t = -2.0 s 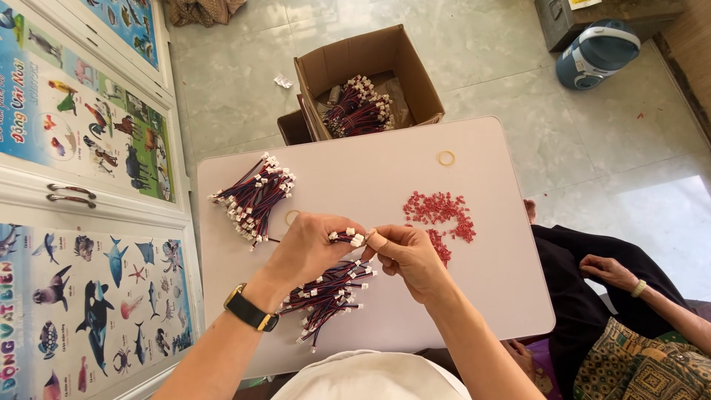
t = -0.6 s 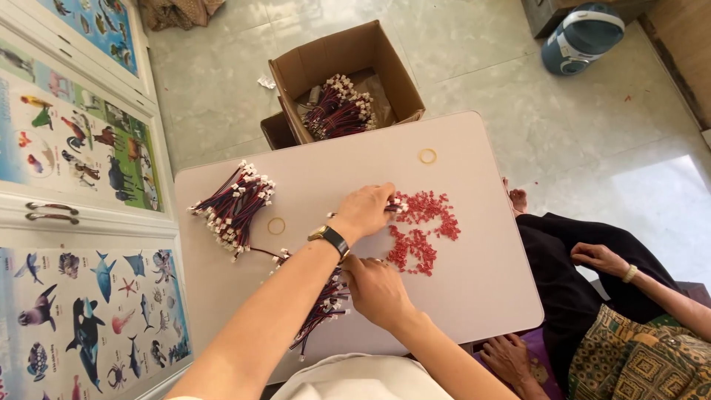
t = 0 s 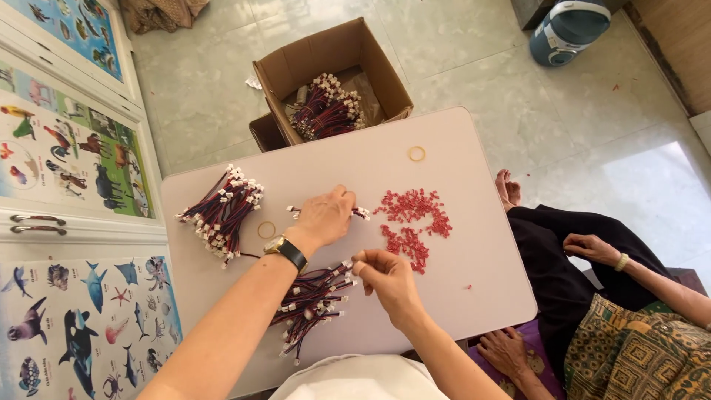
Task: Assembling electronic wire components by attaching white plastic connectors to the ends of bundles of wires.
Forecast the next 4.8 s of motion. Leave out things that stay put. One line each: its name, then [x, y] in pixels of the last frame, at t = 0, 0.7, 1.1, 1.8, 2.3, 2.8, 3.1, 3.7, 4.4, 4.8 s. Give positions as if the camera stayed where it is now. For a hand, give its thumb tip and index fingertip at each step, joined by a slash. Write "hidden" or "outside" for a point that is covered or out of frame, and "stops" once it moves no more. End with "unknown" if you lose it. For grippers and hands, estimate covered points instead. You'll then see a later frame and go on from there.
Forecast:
bundle of wires with white connectors: [351, 212] [343, 225] [307, 258] [301, 266] [311, 251] [371, 207] [350, 213] [351, 216] [323, 250] [317, 254]
red and blue wire with white connectors: [330, 273] [344, 257] [326, 259] [318, 263] hidden hidden hidden hidden hidden hidden
red and blue wire with white connectors: hidden hidden hidden hidden hidden hidden [332, 281] [337, 277] [339, 259] [334, 255]
left hand: [348, 213]/[348, 210] [350, 231]/[347, 220] [319, 261]/[327, 249] [313, 267]/[329, 253] [317, 254]/[315, 256] [372, 214]/[368, 208] [356, 221]/[351, 215] [358, 227]/[353, 223] [339, 257]/[339, 250] [333, 261]/[338, 250]
right hand: [358, 266]/[355, 262] [365, 247]/[360, 248] [342, 252]/[347, 237] [337, 255]/[329, 261] [334, 267]/[334, 264] [347, 290]/[348, 285] [353, 273]/[349, 274] [357, 262]/[353, 264] [359, 253]/[355, 244] [348, 249]/[341, 257]

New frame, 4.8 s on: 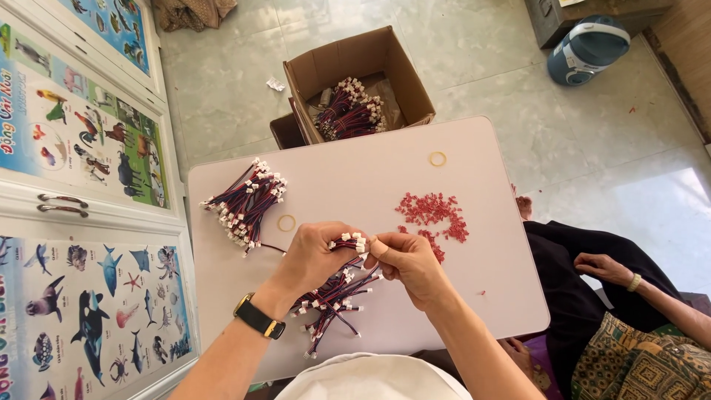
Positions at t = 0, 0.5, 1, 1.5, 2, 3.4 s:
bundle of wires with white connectors: [344, 242] [346, 235] [335, 214] [391, 202] [379, 240] [382, 235]
red and blue wire with white connectors: hidden hidden [340, 317] [353, 297] [388, 262] [397, 235]
left hand: [360, 250]/[365, 240] [361, 245]/[357, 245] [346, 222]/[343, 216] [384, 207]/[389, 202] [395, 246]/[393, 242] [397, 238]/[397, 241]
right hand: [373, 240]/[364, 248] [366, 239]/[360, 246] [355, 326]/[356, 323] [375, 298]/[370, 298] [414, 256]/[410, 241] [404, 234]/[396, 243]

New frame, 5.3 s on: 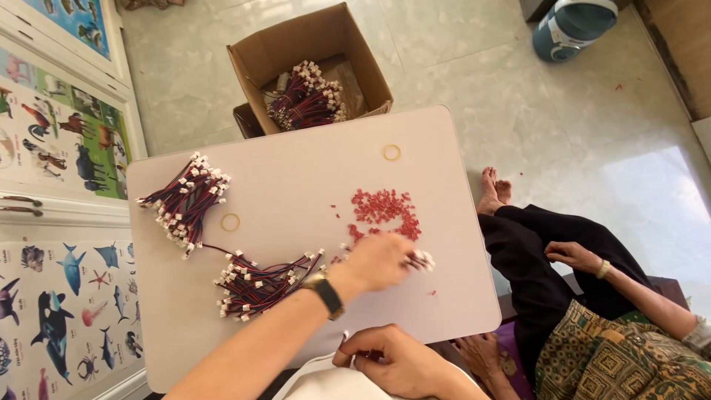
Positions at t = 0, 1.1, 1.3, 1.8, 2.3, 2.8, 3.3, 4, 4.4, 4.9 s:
bundle of wires with white connectors: [413, 260] [279, 218] [244, 235] [226, 243] [291, 239] [310, 242] [312, 243] [312, 250] [318, 235] [332, 195]
red and blue wire with white connectors: hidden [315, 345] [315, 333] [316, 299] [317, 256] [330, 243] [331, 248] [331, 250] hidden hidden
left hand: [407, 268]/[408, 261] [302, 227]/[304, 219] [272, 242]/[273, 233] [254, 244]/[257, 241] [309, 244]/[306, 225] [327, 247]/[328, 234] [326, 250]/[325, 243] [331, 260]/[337, 250] [334, 250]/[333, 247] [335, 200]/[329, 195]
right hand: [528, 267]/[523, 264] [333, 331]/[321, 328] [309, 357]/[294, 354] [307, 356]/[304, 349] [337, 246]/[334, 248] [344, 234]/[338, 240] [343, 239]/[342, 234] [348, 245]/[347, 256] [337, 242]/[332, 253] [344, 257]/[338, 253]

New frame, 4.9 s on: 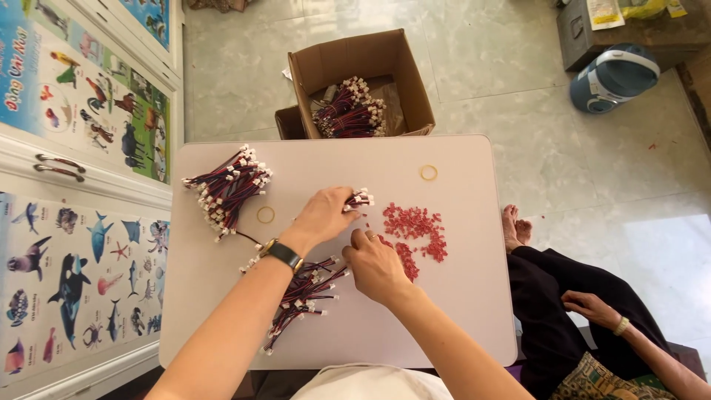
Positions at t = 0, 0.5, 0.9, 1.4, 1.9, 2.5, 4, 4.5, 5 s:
bundle of wires with white connectors: [353, 201] [343, 200] [326, 220] [345, 242] [342, 240] [346, 245] [349, 214] [341, 216] [335, 231]
red and blue wire with white connectors: [331, 277] [349, 270] [345, 258] [361, 247] [358, 243] [361, 245] hidden hidden hidden
red and blue wire with white connectors: hidden [342, 282] [342, 282] [342, 282] [342, 282] [342, 282] [345, 252] [357, 224] [354, 240]
left hand: [356, 207]/[351, 201] [355, 217]/[352, 209] [349, 236]/[351, 233] [360, 251]/[358, 243] [364, 246]/[367, 240] [361, 247]/[366, 237] [365, 231]/[361, 230] [363, 230]/[362, 228] [352, 239]/[352, 235]
right hand: [356, 263]/[351, 259] [377, 260]/[373, 259] [368, 245]/[362, 248] [371, 249]/[379, 218] [378, 240]/[366, 247] [374, 237]/[366, 243] [375, 232]/[369, 238] [372, 227]/[364, 233] [372, 234]/[375, 224]

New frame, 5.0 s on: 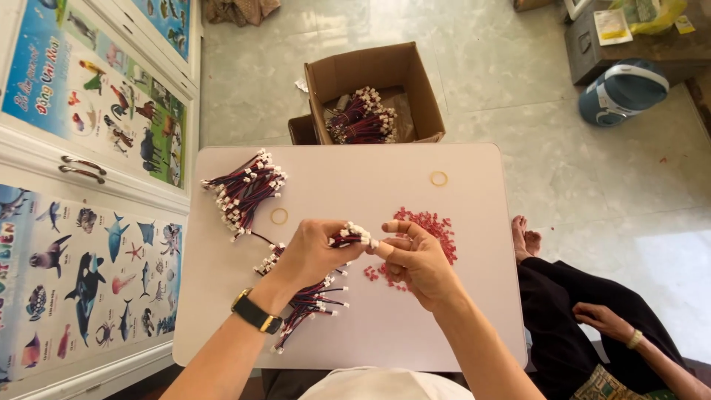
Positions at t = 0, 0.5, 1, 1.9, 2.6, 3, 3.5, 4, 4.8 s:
bundle of wires with white connectors: [348, 237] [352, 245] [348, 237] [364, 216] [370, 227] [368, 232] [360, 231] [357, 242] [343, 223]
red and blue wire with white connectors: hidden hidden hidden [340, 289] [360, 261] [381, 237] [378, 238] [373, 249] hidden
left hand: [364, 244]/[364, 240] [363, 252]/[368, 241] [359, 253]/[357, 249] [369, 226]/[362, 219] [375, 233]/[371, 228] [375, 237]/[375, 232] [374, 243]/[376, 233] [368, 250]/[371, 243] [357, 233]/[356, 239]
right hand: [383, 241]/[385, 231] [377, 242]/[374, 255] [364, 247]/[358, 257] [366, 293]/[361, 290] [385, 244]/[376, 250] [386, 235]/[380, 240] [387, 240]/[378, 243] [383, 247]/[377, 254] [378, 242]/[375, 243]

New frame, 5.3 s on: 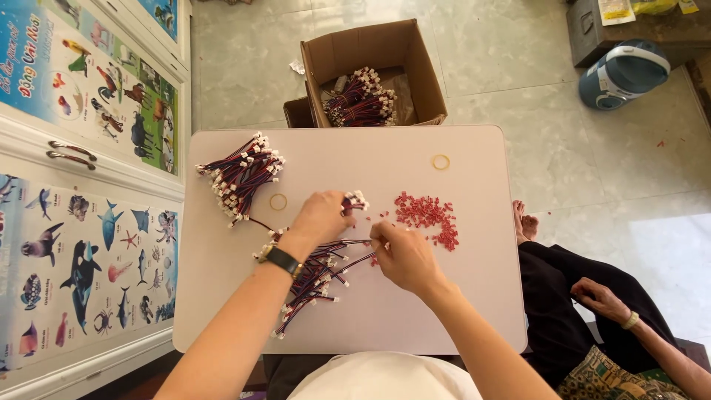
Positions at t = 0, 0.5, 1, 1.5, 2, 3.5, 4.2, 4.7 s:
bundle of wires with white connectors: [351, 203] [354, 212] [350, 218] [353, 219] [350, 209] [366, 217] [353, 232] [347, 229]
red and blue wire with white connectors: [350, 241] [364, 227] [369, 222] [372, 219] hidden hidden hidden hidden
red and blue wire with white connectors: [353, 262] [353, 262] [353, 262] [353, 262] [353, 262] [356, 261] [371, 242] [366, 231]
left hand: [353, 220]/[340, 213] [366, 222]/[364, 221] [368, 225]/[367, 224] [368, 225]/[366, 221] [363, 228]/[362, 224] [359, 220]/[361, 213] [369, 241]/[371, 232] [368, 236]/[370, 228]
right hand: [376, 242]/[375, 239] [375, 227]/[370, 229] [384, 222]/[377, 219] [379, 221]/[374, 231] [369, 221]/[367, 237] [388, 256]/[382, 251] [383, 238]/[380, 226] [377, 228]/[371, 241]

